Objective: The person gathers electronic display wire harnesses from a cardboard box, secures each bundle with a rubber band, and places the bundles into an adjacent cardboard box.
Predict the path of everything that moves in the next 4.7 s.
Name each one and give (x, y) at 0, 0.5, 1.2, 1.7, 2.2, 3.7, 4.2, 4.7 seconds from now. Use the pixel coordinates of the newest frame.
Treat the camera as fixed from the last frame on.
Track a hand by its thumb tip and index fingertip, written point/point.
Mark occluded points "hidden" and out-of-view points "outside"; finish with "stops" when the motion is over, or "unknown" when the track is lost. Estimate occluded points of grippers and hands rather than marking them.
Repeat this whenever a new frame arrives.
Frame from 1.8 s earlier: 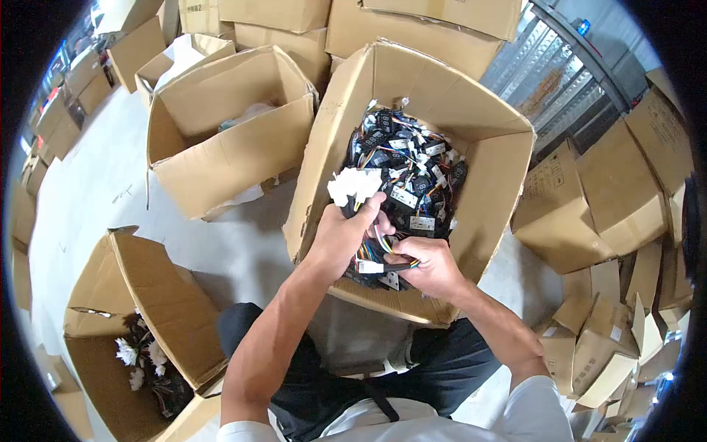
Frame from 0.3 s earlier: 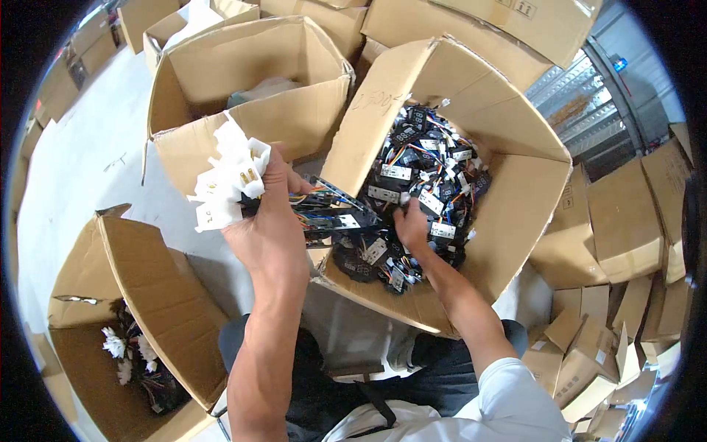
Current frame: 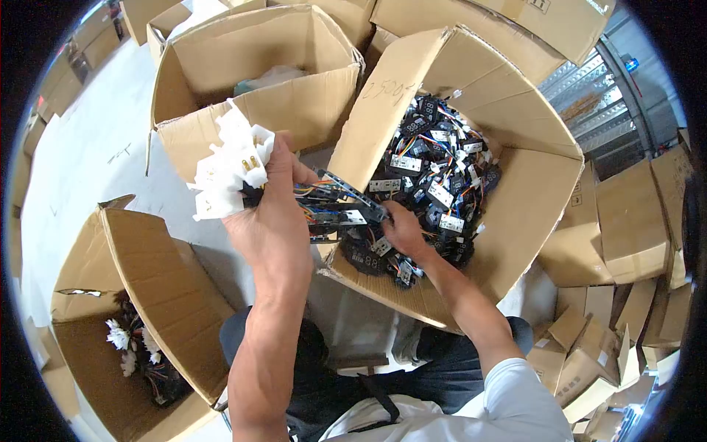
bundle of display wire harnesses with white connectors: (282, 194) (301, 199) (423, 229) (397, 214) (379, 207) (428, 237) (453, 260) (353, 206)
display wire harness: (381, 224) (389, 227) (489, 216) hidden hidden hidden hidden hidden
display wire harness: hidden hidden (451, 324) (451, 324) (437, 287) (469, 258) hidden hidden
left hand: (278, 136)/(287, 142) (309, 142)/(306, 148) (444, 211)/(454, 189) (416, 176)/(418, 167) (394, 152)/(393, 156) (463, 211)/(458, 199) (476, 251)/(481, 229) (371, 150)/(359, 132)
right hand: (383, 217)/(385, 200) (387, 215)/(389, 210) (503, 209)/(501, 212) (446, 275)/(451, 252) (414, 271)/(421, 266) (463, 269)/(467, 267) (504, 234)/(479, 208) (444, 250)/(449, 248)

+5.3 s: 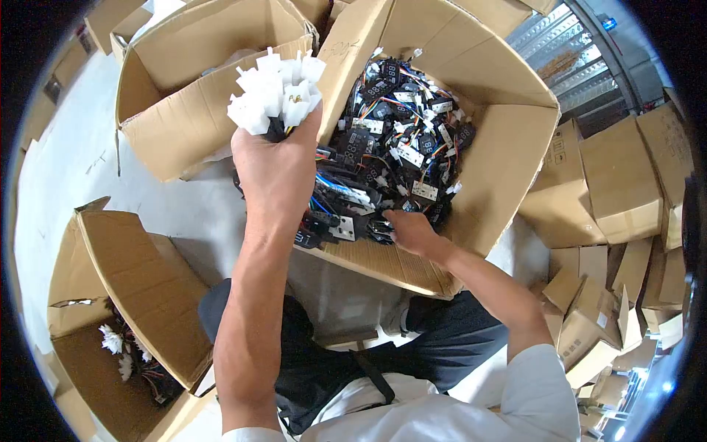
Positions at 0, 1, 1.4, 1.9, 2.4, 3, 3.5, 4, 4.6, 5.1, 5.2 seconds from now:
bundle of display wire harnesses with white connectors: (298, 155) (353, 171) (422, 213) (360, 174) (310, 156) (296, 159) (346, 162) (385, 182) (408, 208) (283, 155) (274, 153)
display wire harness: (383, 224) (431, 182) (460, 200) hidden hidden hidden hidden hidden hidden hidden hidden
display wire harness: hidden hidden hidden hidden hidden (397, 204) (454, 188) (481, 179) (452, 224) (326, 128) (317, 126)
left hand: (314, 99)/(304, 102) (383, 135)/(377, 116) (440, 212)/(448, 188) (389, 150)/(382, 128) (338, 113)/(327, 96) (323, 111)/(314, 100) (379, 126)/(368, 113) (415, 164)/(410, 141) (433, 206)/(437, 179) (286, 99)/(259, 86) (276, 97)/(252, 87)
right hand: (393, 232)/(389, 220) (442, 180)/(441, 173) (453, 155)/(443, 171) (416, 152)/(419, 161) (412, 187)/(414, 188) (389, 200)/(400, 197) (454, 171)/(456, 170) (490, 150)/(495, 149) (437, 181)/(429, 175) (423, 249)/(426, 244) (425, 248)/(425, 243)

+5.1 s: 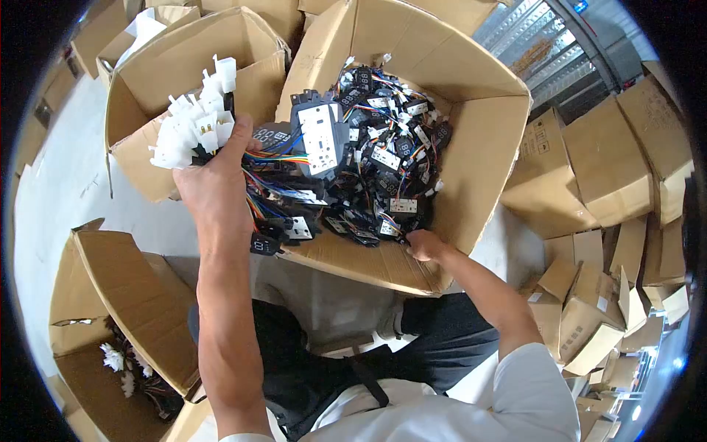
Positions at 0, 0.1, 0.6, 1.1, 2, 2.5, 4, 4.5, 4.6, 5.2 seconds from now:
bundle of display wire harnesses with white connectors: (249, 166) (240, 164) (207, 171) (182, 188) (229, 159) (375, 191) (210, 154) (220, 156) (229, 154) (348, 189)
display wire harness: (285, 138) (277, 137) (245, 141) (212, 154) (264, 137) hidden hidden hidden hidden hidden
display wire harness: (400, 238) (396, 236) (360, 170) (352, 171) (378, 177) (426, 199) hidden hidden hidden hidden
display wire harness: hidden hidden hidden hidden hidden hidden (405, 192) (389, 183) (404, 172) (384, 200)
left hand: (247, 116)/(224, 106) (238, 115)/(218, 108) (206, 121)/(193, 120) (171, 138)/(163, 135) (230, 120)/(217, 115) (390, 177)/(393, 160) (206, 112)/(199, 113) (225, 115)/(205, 108) (239, 117)/(215, 104) (380, 161)/(366, 136)
right hand: (408, 250)/(411, 244) (410, 249)/(410, 244) (380, 176)/(373, 163) (366, 171)/(370, 172) (368, 165)/(371, 167) (402, 178)/(399, 170) (399, 177)/(400, 181) (376, 168)/(379, 173) (399, 157)/(401, 156) (386, 201)/(384, 185)

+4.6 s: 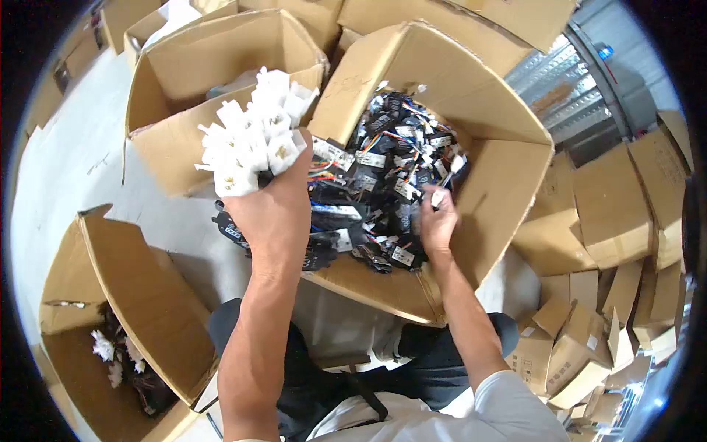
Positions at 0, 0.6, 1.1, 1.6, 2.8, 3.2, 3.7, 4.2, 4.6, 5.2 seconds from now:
bundle of display wire harnesses with white connectors: (285, 179) (394, 230) (415, 228) (431, 237) (448, 244) (456, 261) (428, 245) (431, 261) (434, 264) (463, 273)
yellow rubber band: hidden hidden hidden hidden hidden hidden hidden (437, 345) (448, 354) (530, 283)
display wire harness: (429, 208) (423, 242) (468, 231) hidden hidden hidden hidden hidden hidden hidden
left hand: (300, 142)/(276, 121) (431, 209)/(419, 182) (445, 215)/(441, 190) (457, 238)/(462, 209) (461, 245)/(461, 225) (430, 258)/(437, 222) (445, 214)/(436, 217) (443, 233)/(436, 238) (447, 241)/(440, 241) (478, 265)/(476, 246)
right hand: (426, 193)/(428, 192) (423, 242)/(426, 229) (475, 223)/(475, 204) (469, 235)/(454, 209) (452, 266)/(449, 211) (465, 286)/(486, 234) (527, 337)/(525, 331) (438, 344)/(437, 343) (452, 352)/(449, 353) (532, 288)/(530, 287)

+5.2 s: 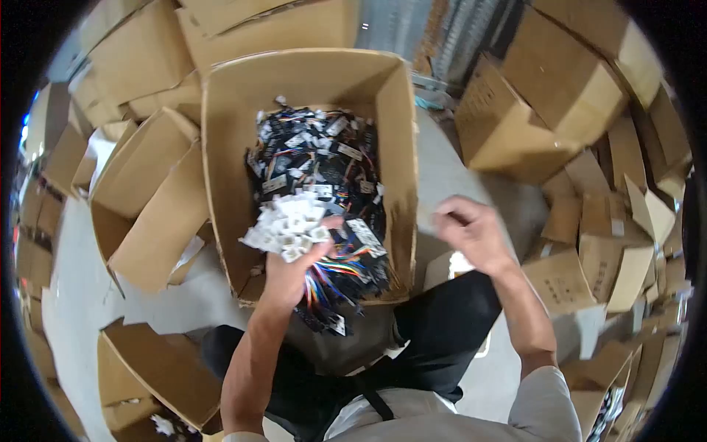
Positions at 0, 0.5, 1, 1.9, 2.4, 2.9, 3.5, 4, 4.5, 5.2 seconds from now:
bundle of display wire harnesses with white connectors: (315, 254) (285, 250) (276, 246) (278, 249) (267, 247) (269, 250) (264, 260) (304, 280) (301, 283) (276, 253)
yellow rubber band: (435, 219) (320, 214) (340, 239) (318, 220) (281, 240) (323, 257) (266, 260) (314, 264) (314, 284) (305, 227)
left hand: (324, 239)/(323, 220) (303, 236)/(298, 224) (302, 240)/(299, 216) (294, 237)/(294, 220) (279, 219)/(272, 209) (284, 233)/(277, 214) (276, 244)/(269, 236) (310, 269)/(302, 246) (304, 263)/(303, 254) (261, 234)/(271, 228)
right hand: (441, 224)/(438, 223) (330, 203)/(328, 210) (379, 161)/(322, 182) (340, 222)/(349, 217) (336, 234)/(326, 253) (370, 160)/(296, 190) (300, 314)/(287, 273) (332, 279)/(334, 269) (329, 306)/(335, 296) (385, 187)/(382, 218)

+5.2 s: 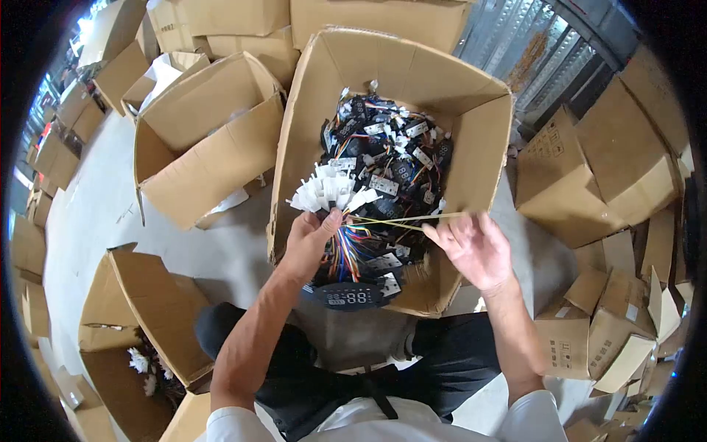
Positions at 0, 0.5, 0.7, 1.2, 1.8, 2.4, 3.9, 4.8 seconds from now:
bundle of display wire harnesses with white connectors: (342, 234) (361, 224) (363, 243) (331, 249) (380, 254) (364, 250) (366, 258) (373, 261)
yellow rubber band: (395, 221) (405, 241) (421, 260) (357, 254) hidden hidden hidden hidden
left hand: (335, 211)/(344, 208) (366, 217)/(362, 183) (380, 249)/(383, 222) (359, 247)/(350, 229) (392, 254)/(396, 229) (366, 241)/(367, 218) (372, 264)/(362, 230) (377, 267)/(367, 233)
right hand: (485, 210)/(473, 237) (485, 183)/(414, 188) (494, 186)/(415, 193) (383, 334)/(361, 272) (369, 278)/(374, 246) (389, 258)/(403, 246) (404, 275)/(418, 249) (401, 273)/(421, 233)

